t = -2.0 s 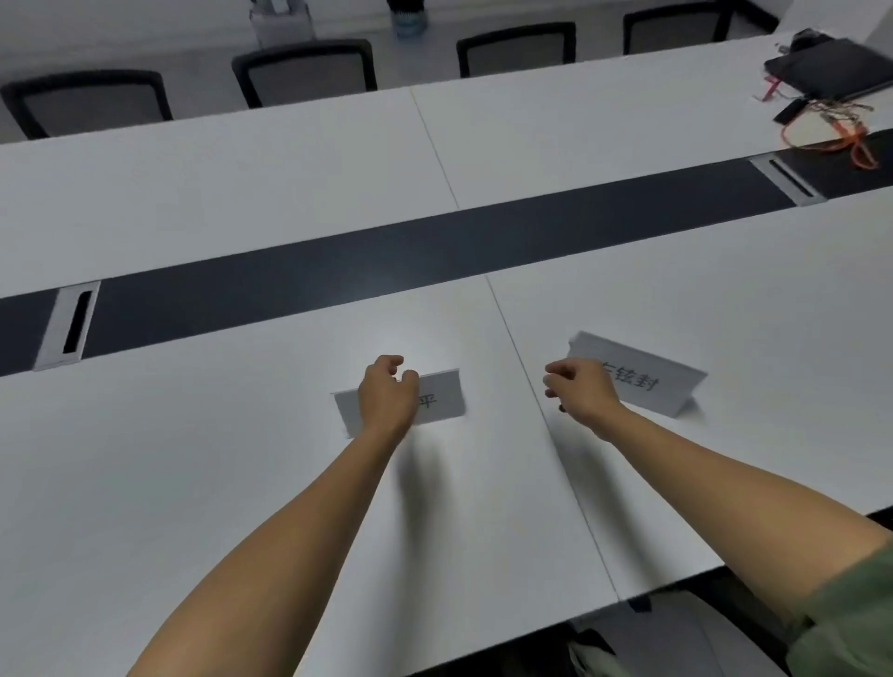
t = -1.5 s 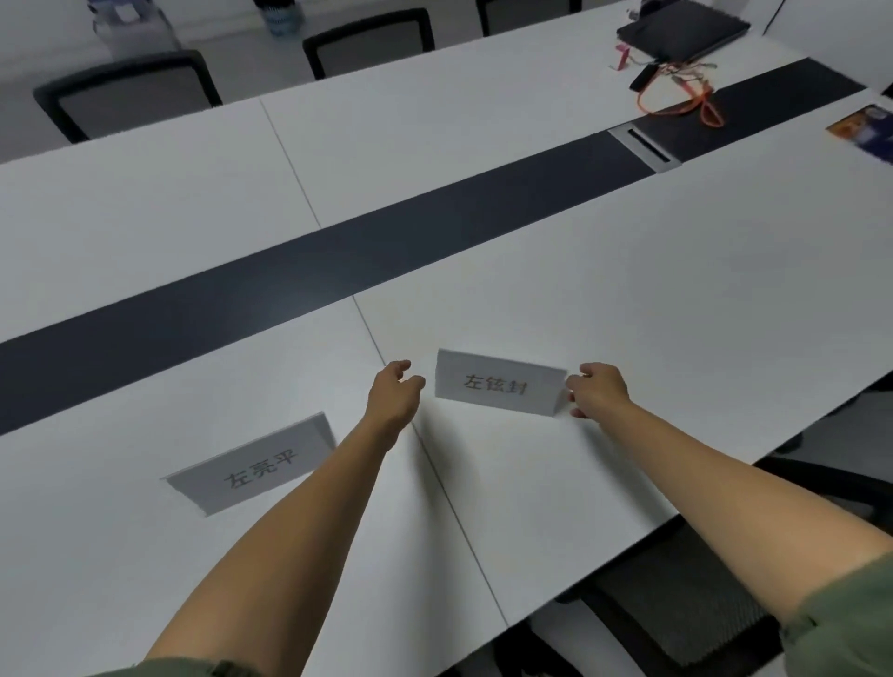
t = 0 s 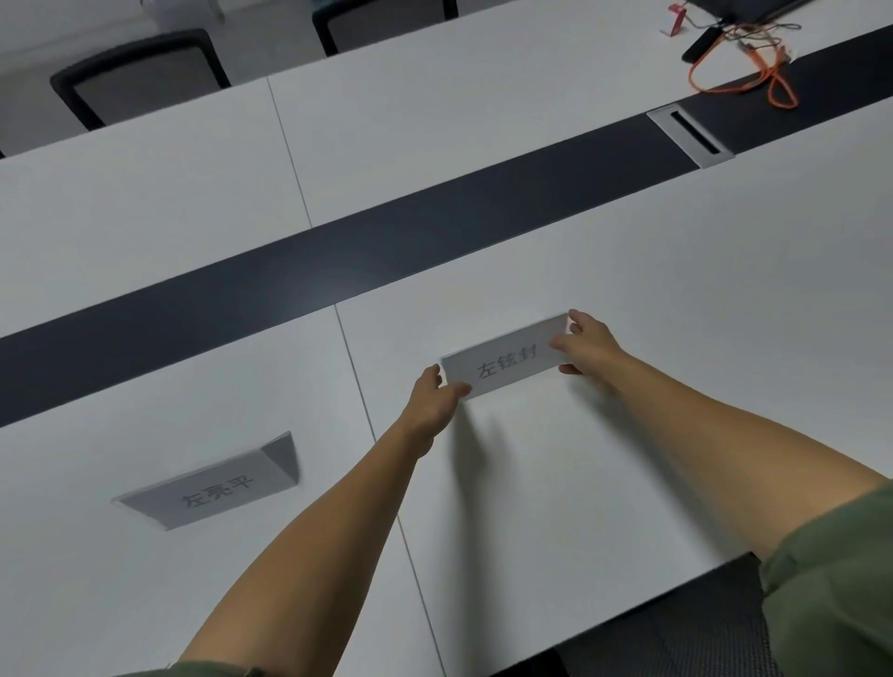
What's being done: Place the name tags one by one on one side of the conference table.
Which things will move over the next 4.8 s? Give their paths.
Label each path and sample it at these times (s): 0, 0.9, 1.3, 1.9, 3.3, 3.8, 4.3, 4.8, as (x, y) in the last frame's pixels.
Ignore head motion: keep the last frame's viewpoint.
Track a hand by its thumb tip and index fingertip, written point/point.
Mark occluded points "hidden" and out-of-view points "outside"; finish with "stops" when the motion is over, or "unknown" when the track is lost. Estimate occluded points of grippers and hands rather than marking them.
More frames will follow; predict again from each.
white name tag 左亮平: (212, 489) (208, 491) (213, 473) (222, 461) stops
left hand: (464, 386)/(443, 367) (133, 524)/(139, 501) (126, 513)/(118, 488) outside unknown
right hand: (555, 340)/(573, 312) (261, 479)/(283, 460) (246, 462)/(259, 458) (58, 645)/(85, 604) outside outside outside outside

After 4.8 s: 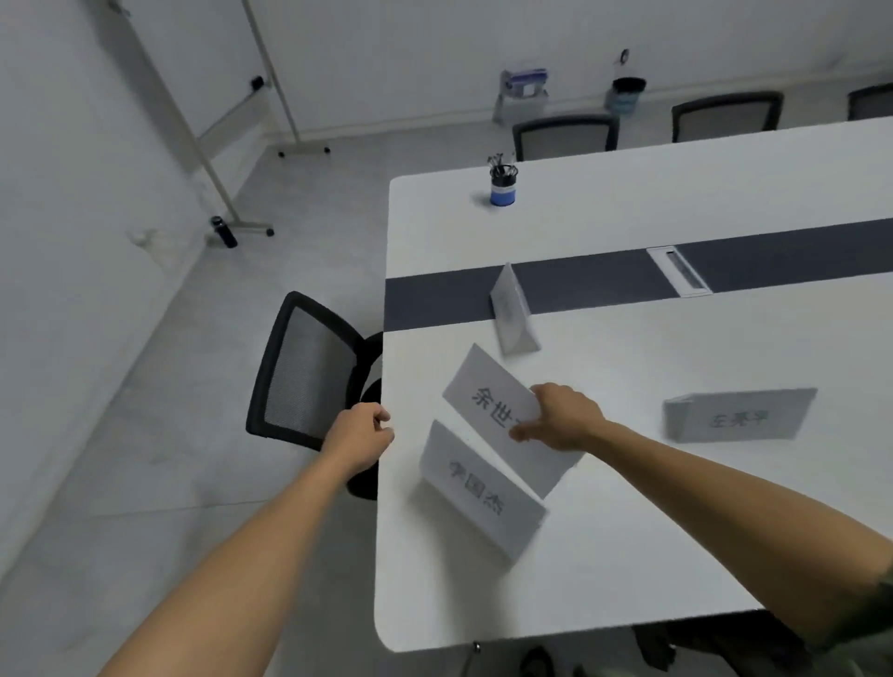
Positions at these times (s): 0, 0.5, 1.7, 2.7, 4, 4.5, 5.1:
white name tag 余世芬: (508, 416) (624, 481) outside outside hidden outside outside
white name tag 李国杰: (479, 489) (476, 487) (700, 492) outside outside outside outside
left hand: (391, 430)/(388, 419) (462, 471)/(476, 435) (649, 451)/(649, 430) outside outside outside outside
right hand: (509, 432)/(520, 414) (609, 491)/(636, 482) outside outside unknown

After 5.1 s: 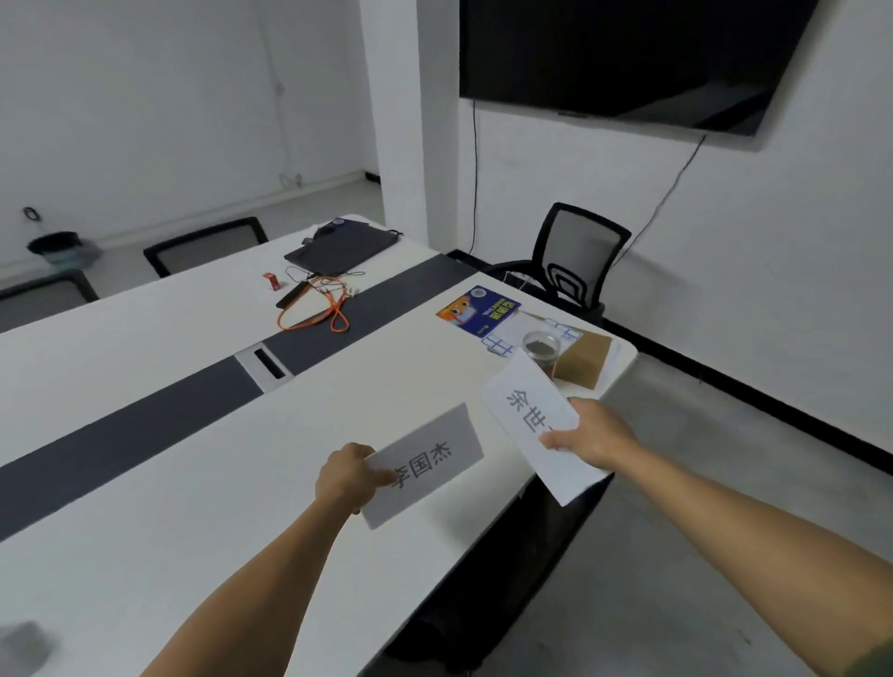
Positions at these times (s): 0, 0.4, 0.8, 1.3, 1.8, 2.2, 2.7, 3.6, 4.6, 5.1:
white name tag 余世芬: (543, 424) (511, 407) (477, 394) (434, 352) stops
white name tag 李国杰: (420, 465) (423, 470) (433, 466) (423, 432) (421, 445) (422, 438) (404, 419) (395, 406) (380, 409) (380, 409)
left hand: (396, 476)/(387, 471) (411, 470)/(401, 470) (429, 458)/(424, 458) (418, 424)/(413, 426) (407, 443)/(382, 438) (401, 453)/(404, 452) (381, 417)/(379, 419) (374, 406)/(371, 403) (449, 325)/(449, 328) (613, 287)/(613, 290)
right hand: (539, 438)/(554, 425) (513, 408)/(519, 394) (486, 381)/(490, 373) (442, 344)/(453, 341) (443, 339)/(445, 326) (448, 394)/(443, 385) (444, 385)/(435, 375) (430, 379)/(421, 361) (526, 294)/(527, 297) (670, 271)/(666, 274)

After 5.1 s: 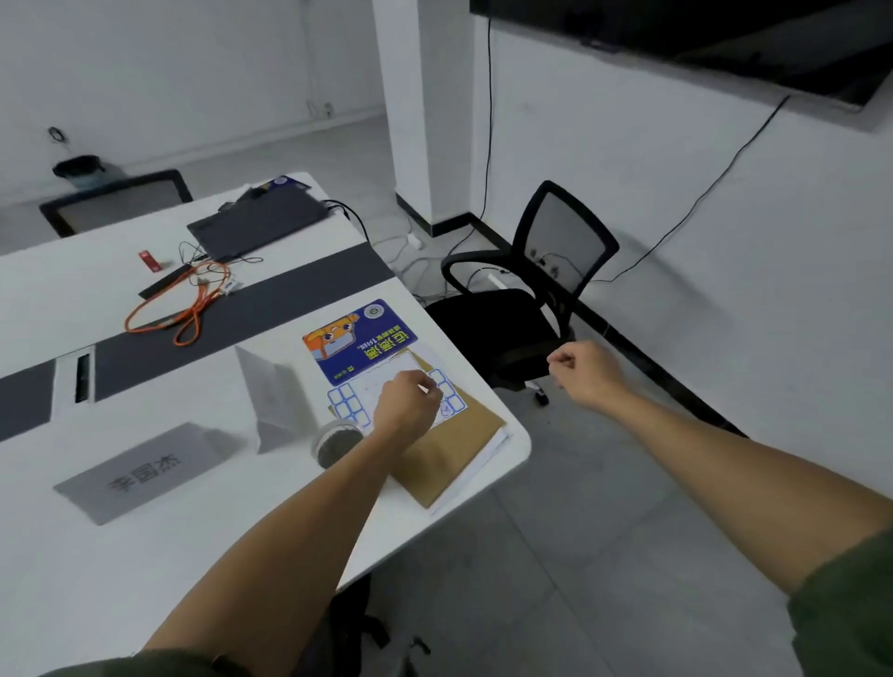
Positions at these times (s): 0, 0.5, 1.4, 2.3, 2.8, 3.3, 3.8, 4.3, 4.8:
white name tag 余世芬: (265, 398) (265, 398) (265, 398) (268, 395) (241, 327) (239, 308) (236, 307) stops
left hand: (432, 388)/(438, 390) (449, 320)/(450, 323) (354, 355)/(360, 355) (268, 399)/(263, 418) (238, 335)/(236, 334) (234, 314)/(223, 324) (226, 315)/(220, 323) (228, 315)/(216, 326) (235, 318)/(226, 329)
right hand: (553, 365)/(547, 367) (520, 293)/(517, 295) (360, 298)/(360, 298) (252, 350)/(234, 344) (224, 293)/(220, 295) (228, 279)/(213, 269) (233, 281)/(206, 274) (238, 287)/(205, 273) (235, 277)/(230, 282)

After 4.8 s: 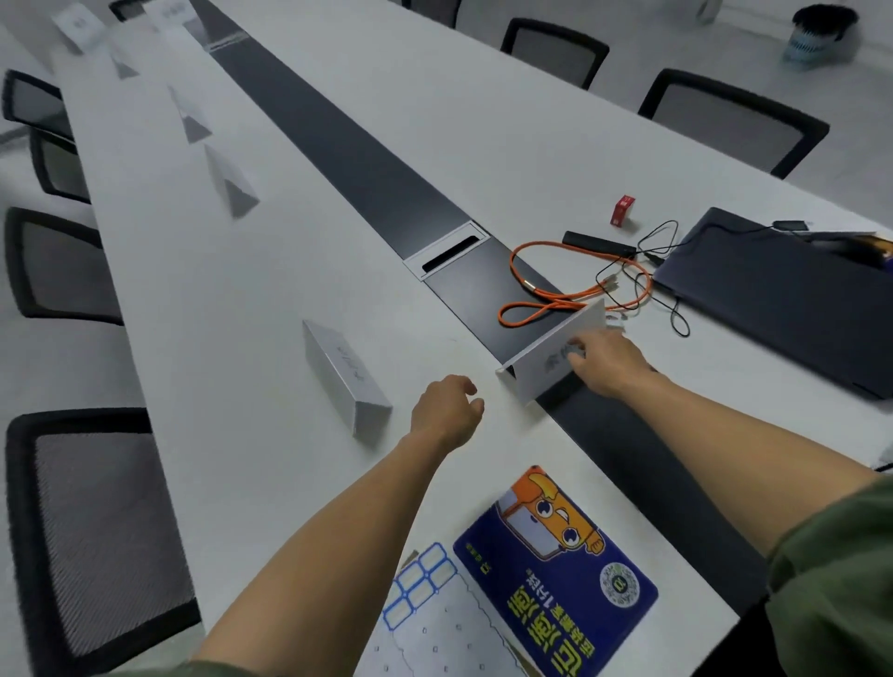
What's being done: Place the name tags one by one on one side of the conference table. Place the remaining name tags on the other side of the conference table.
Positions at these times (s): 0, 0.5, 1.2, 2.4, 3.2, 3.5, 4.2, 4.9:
left hand: (478, 397)/(471, 386) (339, 585)/(340, 549) outside outside outside outside outside outside
right hand: (571, 352)/(570, 345) (462, 510)/(467, 478) outside outside outside outside outside outside

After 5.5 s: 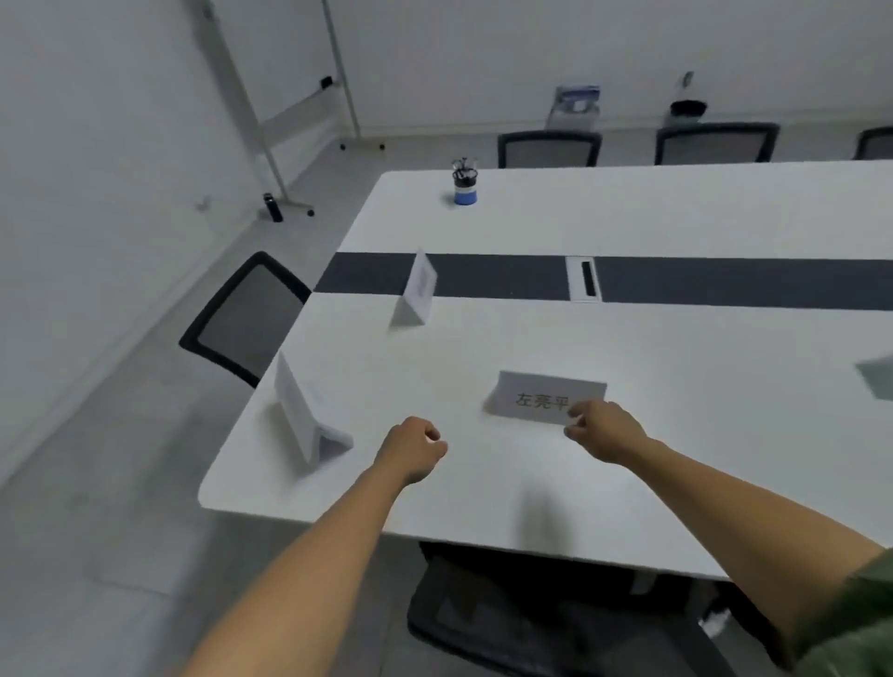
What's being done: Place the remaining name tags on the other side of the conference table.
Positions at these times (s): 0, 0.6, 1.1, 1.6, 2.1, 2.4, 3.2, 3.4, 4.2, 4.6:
white name tag 左亮平: (548, 399) (544, 401) (562, 359) stops
white name tag 李杰: (301, 408) (301, 408) (301, 408) (301, 408) (301, 408) (301, 408) (301, 408) (302, 410) (340, 413) (358, 424)
left hand: (443, 441)/(435, 437) (506, 381)/(497, 377) (531, 348)/(523, 346) (528, 349)/(512, 340) (461, 354)/(460, 354) (344, 356)/(351, 357) (264, 377)/(269, 363) (265, 377)/(280, 365) (289, 367)/(294, 360) (293, 400)/(322, 387)
right hand: (565, 430)/(570, 415) (601, 391)/(616, 390) (610, 346)/(608, 352) (604, 358)/(624, 357) (545, 364)/(558, 362) (451, 383)/(464, 377) (291, 420)/(339, 403) (279, 419)/(318, 392) (302, 419)/(333, 401) (312, 425)/(337, 427)

